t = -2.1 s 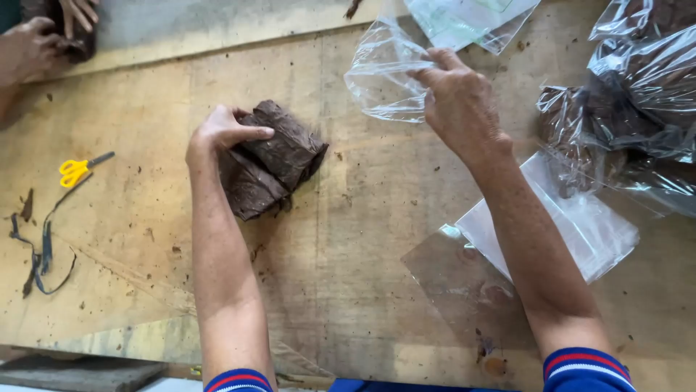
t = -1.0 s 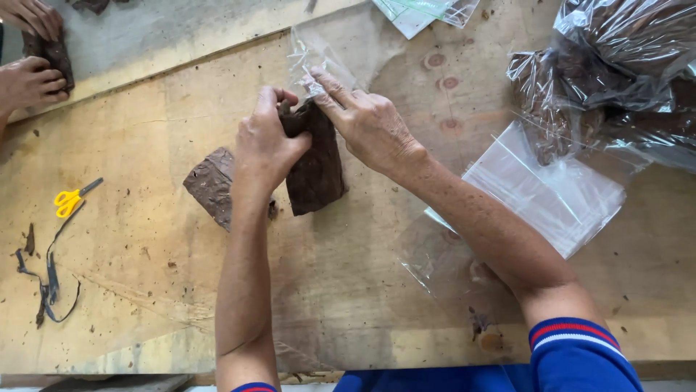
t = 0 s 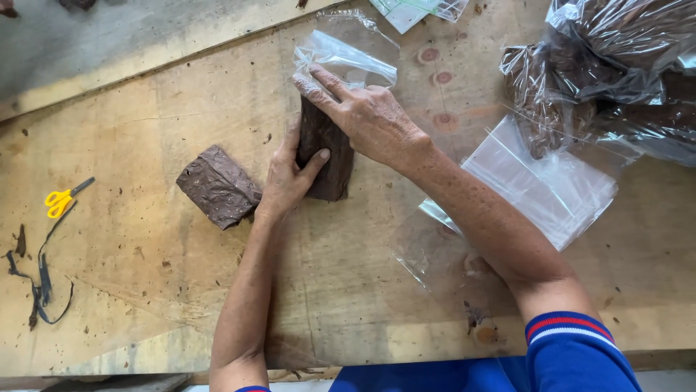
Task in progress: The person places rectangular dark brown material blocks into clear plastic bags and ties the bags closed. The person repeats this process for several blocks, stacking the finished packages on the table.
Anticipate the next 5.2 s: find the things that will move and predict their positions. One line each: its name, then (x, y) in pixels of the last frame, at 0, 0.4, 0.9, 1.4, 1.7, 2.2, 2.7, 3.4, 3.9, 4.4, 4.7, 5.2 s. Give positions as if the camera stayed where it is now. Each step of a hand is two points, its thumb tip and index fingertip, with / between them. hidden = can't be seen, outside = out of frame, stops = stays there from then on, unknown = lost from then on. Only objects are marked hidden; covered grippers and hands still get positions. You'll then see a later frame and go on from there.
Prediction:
dark brown folded leaf block: (326, 147) (337, 153) (323, 139) (330, 143) (330, 139) (350, 143) (320, 115) (339, 88) (343, 59) (335, 75) (331, 74) (337, 79)
clear plastic bag: (348, 52) (352, 60) (341, 60) (346, 60) (347, 61) (360, 55) (320, 72) (336, 42) (332, 14) (326, 50) (318, 68) (341, 64)
left hand: (326, 151)/(303, 110) (335, 154)/(326, 114) (322, 139)/(308, 117) (343, 165)/(313, 151) (341, 166)/(309, 133) (352, 162)/(333, 112) (318, 131)/(305, 104) (339, 105)/(324, 63) (344, 75)/(321, 43) (330, 77)/(310, 56) (324, 73)/(295, 56) (318, 67)/(298, 63)
right hand: (360, 114)/(301, 79) (339, 114)/(308, 94) (338, 119)/(311, 115) (352, 120)/(313, 114) (352, 122)/(323, 93) (331, 89)/(340, 99) (355, 90)/(353, 83) (378, 50)/(376, 51) (363, 55)/(384, 25) (360, 59)/(365, 60) (335, 102)/(347, 101) (356, 85)/(374, 55)

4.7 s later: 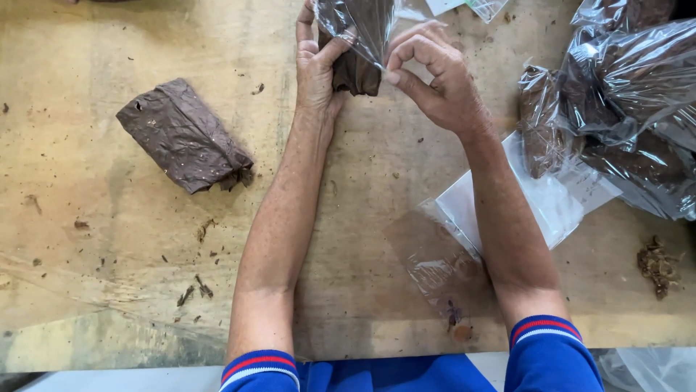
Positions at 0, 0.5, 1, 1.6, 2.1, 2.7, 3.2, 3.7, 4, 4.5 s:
dark brown folded leaf block: (357, 35) (370, 43) (390, 42) (432, 25) (396, 23) (397, 33) (394, 36) (430, 18) (441, 5) outside
clear plastic bag: (357, 22) (380, 26) (392, 27) (448, 16) (413, 17) (397, 25) (407, 23) (436, 21) (446, 9) outside
left hand: (352, 31)/outside (354, 21)/(327, 7) (347, 30)/(346, 16) (417, 61)/(375, 16) (366, 51)/(378, 6) (388, 57)/(390, 52) (406, 64)/(422, 41) (391, 83)/(398, 61) (408, 57)/(422, 16) (353, 22)/(336, 7)
right hand: (383, 70)/(393, 74) (394, 56)/(415, 28) (394, 49)/(399, 49) (444, 25)/(449, 9) (439, 24)/(450, 22) (399, 54)/(412, 33) (426, 32)/(425, 34) (380, 62)/(382, 63) (366, 74)/(370, 75) (360, 76)/(406, 12)

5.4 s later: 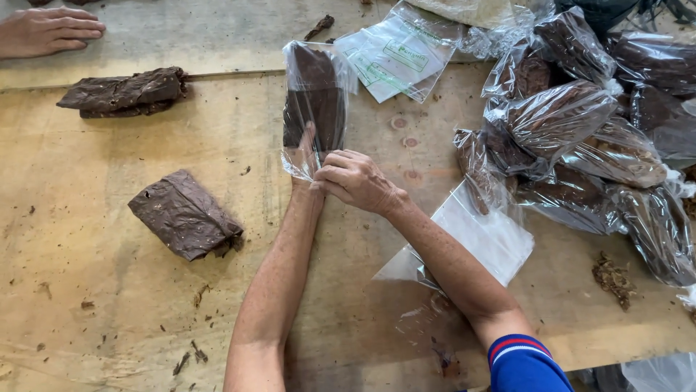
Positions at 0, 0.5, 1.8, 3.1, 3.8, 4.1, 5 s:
dark brown folded leaf block: (315, 98) (309, 97) (399, 116) (384, 117) (383, 113) (375, 118) (348, 118)
clear plastic bag: (315, 109) (307, 131) (382, 123) (367, 135) (373, 126) (366, 129) (341, 113)
long brown rolled leaf block: (124, 94) (124, 94) (124, 94) (145, 126) (123, 135) stops
left hand: (306, 129)/(309, 130) (303, 121)/(301, 118) (311, 154)/(305, 149) (102, 152)/(151, 123) (369, 153)/(329, 98) (347, 150)/(338, 153) (313, 92)/(326, 96)
right hand: (316, 180)/(317, 178) (297, 233)/(307, 227) (417, 100)/(404, 96) (403, 101)/(390, 102) (407, 100)/(398, 96) (425, 105)/(393, 100) (358, 101)/(357, 91)

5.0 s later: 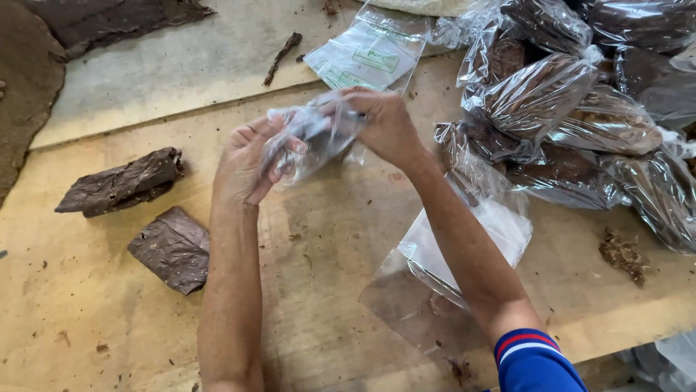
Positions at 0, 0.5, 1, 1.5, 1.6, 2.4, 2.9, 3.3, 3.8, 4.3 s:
dark brown folded leaf block: (321, 136) (337, 154) (320, 174) (317, 175) (320, 178) (321, 179) (323, 181) (318, 181) (342, 178) (339, 219)
clear plastic bag: (313, 133) (330, 108) (317, 153) (306, 149) (310, 152) (313, 156) (315, 156) (307, 154) (340, 153) (300, 192)
left hand: (281, 118)/(296, 119) (346, 112)/(336, 112) (311, 99)/(283, 130) (306, 127)/(292, 145) (309, 127)/(295, 146) (306, 128)/(299, 149) (309, 129)/(294, 150) (300, 124)/(291, 148) (330, 138)/(332, 134) (261, 222)/(268, 167)
right hand: (328, 118)/(324, 109) (345, 78)/(359, 69) (320, 114)/(324, 94) (292, 202)/(295, 155) (298, 205)/(298, 160) (297, 206)/(296, 159) (294, 201)/(286, 165) (295, 206)/(288, 169) (342, 143)/(343, 103) (364, 184)/(358, 197)

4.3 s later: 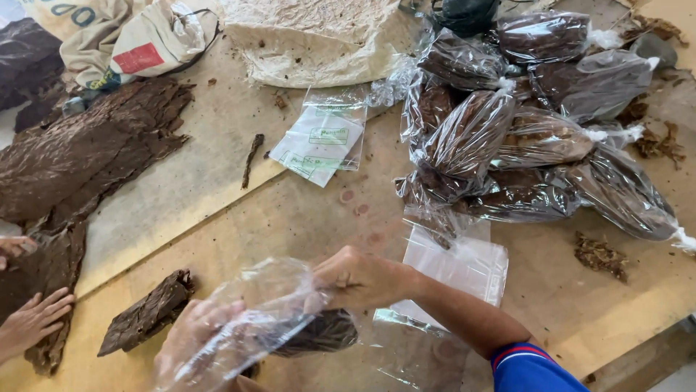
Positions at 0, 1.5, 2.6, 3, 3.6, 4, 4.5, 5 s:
dark brown folded leaf block: (310, 330) (309, 350) (322, 248) (325, 251) (323, 249) (324, 248) (323, 249) (311, 281)
clear plastic bag: (272, 318) (337, 320) (336, 231) (338, 234) (336, 231) (336, 231) (335, 232) (322, 279)
left hand: (253, 343)/(242, 304) (254, 316)/(255, 327) (356, 226)/(319, 200) (360, 228)/(319, 201) (361, 228)/(319, 201) (360, 228)/(319, 201) (360, 228)/(319, 200) (325, 264)/(322, 250)
right hand: (314, 306)/(319, 309) (344, 288)/(324, 277) (334, 197)/(327, 207) (333, 199)/(329, 205) (332, 196)/(328, 210) (336, 196)/(330, 209) (335, 196)/(328, 209) (286, 255)/(253, 241)

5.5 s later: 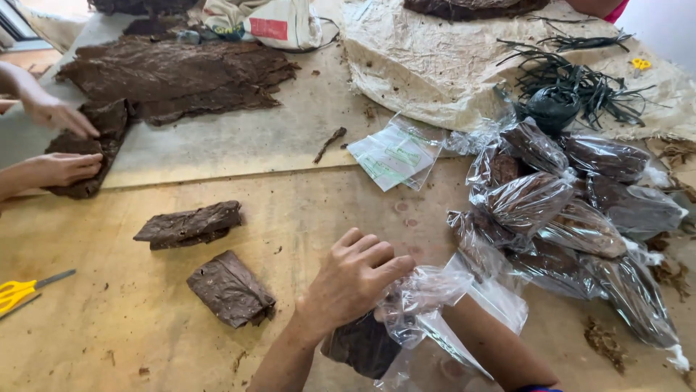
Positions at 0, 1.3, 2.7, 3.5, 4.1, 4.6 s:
dark brown folded leaf block: (364, 343) (448, 353) (395, 365) (435, 312) (414, 272) (409, 267)
clear plastic bag: (397, 321) (445, 347) (392, 367) (436, 310) (418, 259) (410, 244)
left hand: (410, 267)/(409, 262) (397, 309)/(417, 282) (461, 342)/(478, 327) (426, 284)/(429, 283) (419, 251)/(423, 239) (408, 250)/(409, 246)
right hand: (367, 288)/(341, 242) (426, 341)/(402, 302) (497, 365)/(471, 371) (445, 304)/(438, 315) (425, 243)/(420, 237) (412, 248)/(413, 241)

